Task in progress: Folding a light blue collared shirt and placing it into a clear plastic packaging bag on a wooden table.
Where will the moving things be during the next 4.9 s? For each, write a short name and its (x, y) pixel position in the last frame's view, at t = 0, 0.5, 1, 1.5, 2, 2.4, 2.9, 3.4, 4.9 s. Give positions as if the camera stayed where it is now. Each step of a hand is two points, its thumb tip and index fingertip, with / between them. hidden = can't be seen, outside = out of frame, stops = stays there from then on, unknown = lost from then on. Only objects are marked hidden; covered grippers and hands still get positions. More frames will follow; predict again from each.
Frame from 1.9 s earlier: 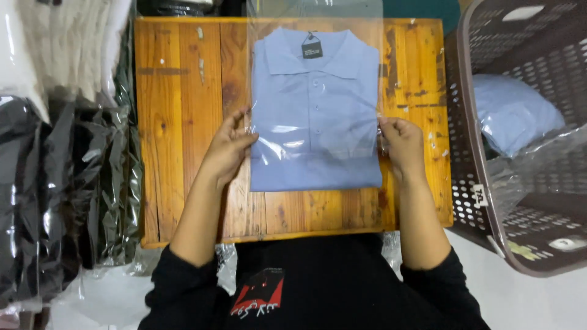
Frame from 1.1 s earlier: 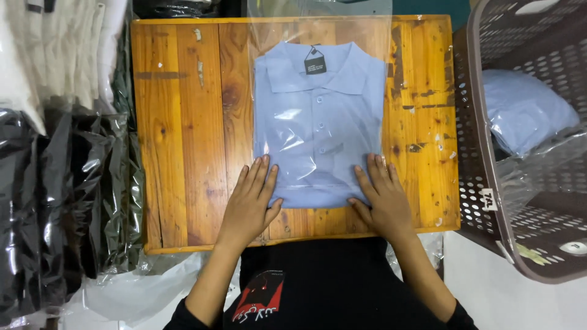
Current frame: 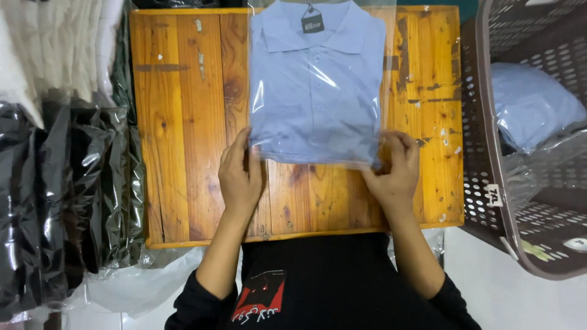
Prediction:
light blue collared shirt: (316, 84) (319, 88) (326, 106) (332, 153) (336, 107) (338, 118) (345, 136) (348, 105) (321, 101)
clear plastic packaging bag: (318, 78) (320, 75) (326, 89) (334, 133) (339, 91) (339, 98) (345, 111) (344, 96) (319, 98)
left hand: (257, 149)/(248, 130) (251, 147)/(250, 150) (251, 154)/(248, 155) (268, 185)/(256, 174) (262, 151)/(262, 146) (279, 163)/(269, 147) (287, 171)/(286, 156) (305, 178)/(309, 168) (296, 181)/(276, 157)
right hand: (355, 160)/(383, 135) (388, 162)/(382, 150) (390, 164)/(387, 170) (397, 203)/(392, 208) (399, 171)/(397, 173) (387, 190)/(407, 159) (374, 191)/(361, 182) (351, 162)/(348, 156) (346, 196)/(356, 183)

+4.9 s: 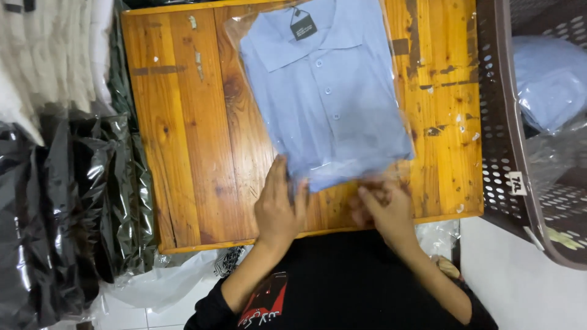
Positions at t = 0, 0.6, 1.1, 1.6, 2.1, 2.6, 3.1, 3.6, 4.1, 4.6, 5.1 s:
light blue collared shirt: (326, 93) (335, 104) (320, 107) (312, 103) (327, 97) (334, 113) (333, 119) (333, 120) (333, 121) (338, 123) (339, 124)
clear plastic packaging bag: (323, 90) (332, 107) (319, 109) (312, 106) (315, 106) (337, 120) (334, 124) (336, 123) (334, 124) (340, 126) (341, 129)
left hand: (303, 181)/(281, 156) (309, 210)/(310, 199) (320, 202)/(327, 182) (326, 188)/(337, 167) (341, 210)/(351, 180) (244, 57)/(235, 38) (269, 92)/(253, 62) (283, 91)/(273, 66) (287, 93)/(272, 61) (294, 105)/(279, 61) (288, 101)/(275, 64)
right hand: (357, 191)/(366, 176) (334, 190)/(333, 167) (305, 165)/(299, 126) (291, 86)/(297, 52) (292, 39)/(295, 17) (279, 49)/(290, 55) (302, 62)/(294, 35) (286, 56)/(289, 48) (283, 48)/(297, 46) (306, 78)/(314, 73) (326, 92)/(322, 79)

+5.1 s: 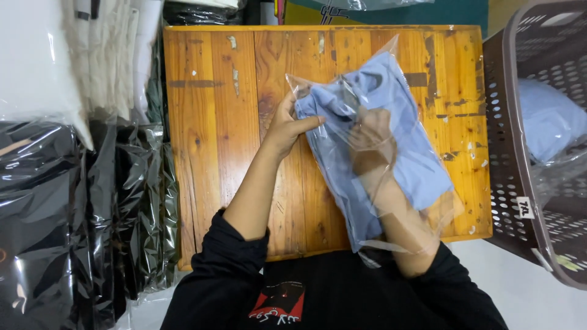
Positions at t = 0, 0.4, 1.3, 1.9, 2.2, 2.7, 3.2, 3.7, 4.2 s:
light blue collared shirt: (373, 147) (373, 147) (374, 147) (375, 147) (369, 147) (369, 137) (371, 135) (372, 123) (371, 120)
clear plastic packaging bag: (375, 151) (375, 150) (374, 149) (375, 149) (370, 149) (368, 141) (371, 137) (370, 122) (369, 122)
left hand: (325, 123)/(313, 89) (323, 120)/(313, 87) (322, 121)/(314, 87) (306, 100)/(294, 68) (289, 105)/(284, 86) (296, 97)/(258, 67) (299, 105)/(283, 65) (314, 102)/(305, 68) (315, 110)/(309, 74)
right hand: (362, 117)/(361, 105) (365, 121)/(354, 102) (354, 117)/(363, 122) (339, 121)/(380, 80) (336, 125)/(349, 86) (334, 137)/(335, 95) (335, 128)/(340, 84) (321, 114)/(322, 76) (336, 98)/(347, 57)

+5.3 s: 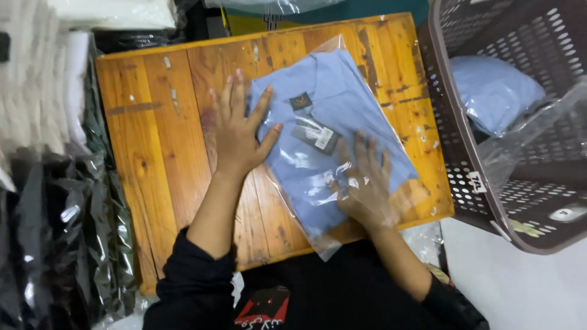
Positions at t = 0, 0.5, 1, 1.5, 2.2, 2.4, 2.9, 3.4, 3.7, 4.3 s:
light blue collared shirt: (331, 139) (329, 146) (315, 142) (311, 145) (315, 148) (309, 145) (309, 145) (306, 140) (314, 142) (324, 155)
clear plastic packaging bag: (330, 144) (327, 149) (315, 146) (309, 149) (313, 151) (307, 147) (307, 148) (305, 142) (313, 144) (323, 158)
left hand: (283, 124)/(276, 90) (283, 136)/(279, 98) (273, 128)/(271, 96) (322, 177)/(302, 139) (289, 135)/(267, 97) (286, 130)/(268, 96) (288, 137)/(267, 104) (330, 219)/(329, 184) (289, 204)/(240, 176) (291, 178)/(263, 154)
right hand: (325, 183)/(330, 146) (316, 230)/(299, 209) (328, 239)/(316, 212) (403, 171)/(409, 137) (310, 109)/(307, 68) (297, 108)/(290, 71) (319, 102)/(307, 70) (358, 161)/(358, 126) (335, 249)/(327, 202) (316, 249)/(329, 204)

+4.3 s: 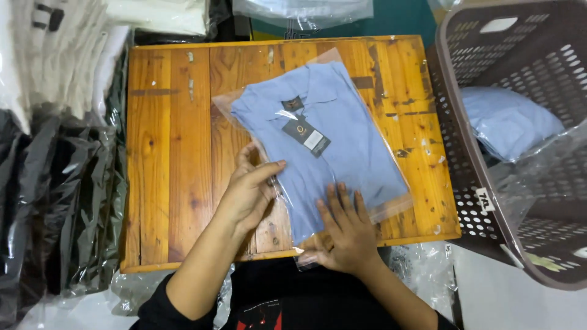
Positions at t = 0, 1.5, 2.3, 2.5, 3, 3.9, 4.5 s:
light blue collared shirt: (321, 148) (294, 109) (292, 112) (290, 113) (292, 115) (290, 122) (289, 119)
clear plastic packaging bag: (319, 151) (294, 112) (292, 116) (292, 116) (293, 119) (291, 125) (288, 123)
left hand: (285, 163)/(262, 142) (302, 196)/(301, 166) (256, 185)/(248, 167) (254, 188)/(249, 170) (253, 191)/(235, 168) (245, 189)/(243, 181) (249, 190)/(247, 181)
right hand: (304, 248)/(321, 199) (372, 156)/(369, 134) (357, 162)/(356, 166) (366, 161)/(367, 159) (286, 213)/(282, 195) (287, 204)/(271, 183) (293, 194)/(281, 173)

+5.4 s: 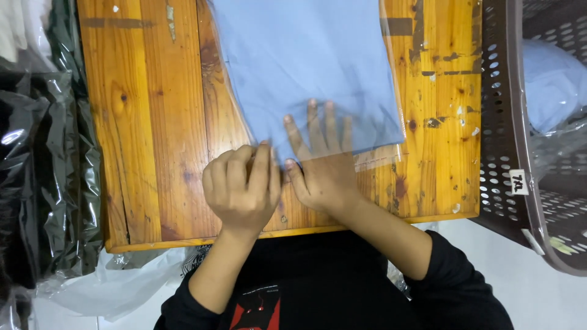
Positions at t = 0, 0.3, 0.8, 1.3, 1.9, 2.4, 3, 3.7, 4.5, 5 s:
light blue collared shirt: (309, 75) (309, 77) (310, 76) (308, 77) (308, 78) (307, 74) (312, 88) (311, 91) (319, 106) (325, 114)
clear plastic packaging bag: (309, 81) (309, 82) (310, 82) (308, 82) (308, 83) (307, 80) (313, 94) (312, 97) (319, 111) (326, 120)
left hand: (267, 146)/(267, 146) (275, 153)/(271, 142) (331, 207)/(322, 186) (333, 212)/(315, 176) (333, 211)/(317, 175) (331, 211)/(300, 173) (286, 204)/(267, 187) (268, 191)/(268, 159) (286, 231)/(287, 205) (284, 229)/(284, 205)
right hand: (288, 160)/(284, 118) (288, 136)/(280, 98) (278, 131)/(274, 92) (273, 130)/(272, 91) (275, 125)/(269, 86) (281, 136)/(282, 93) (387, 164)/(388, 158) (372, 163)/(366, 128) (354, 191)/(351, 182) (290, 222)/(289, 212)

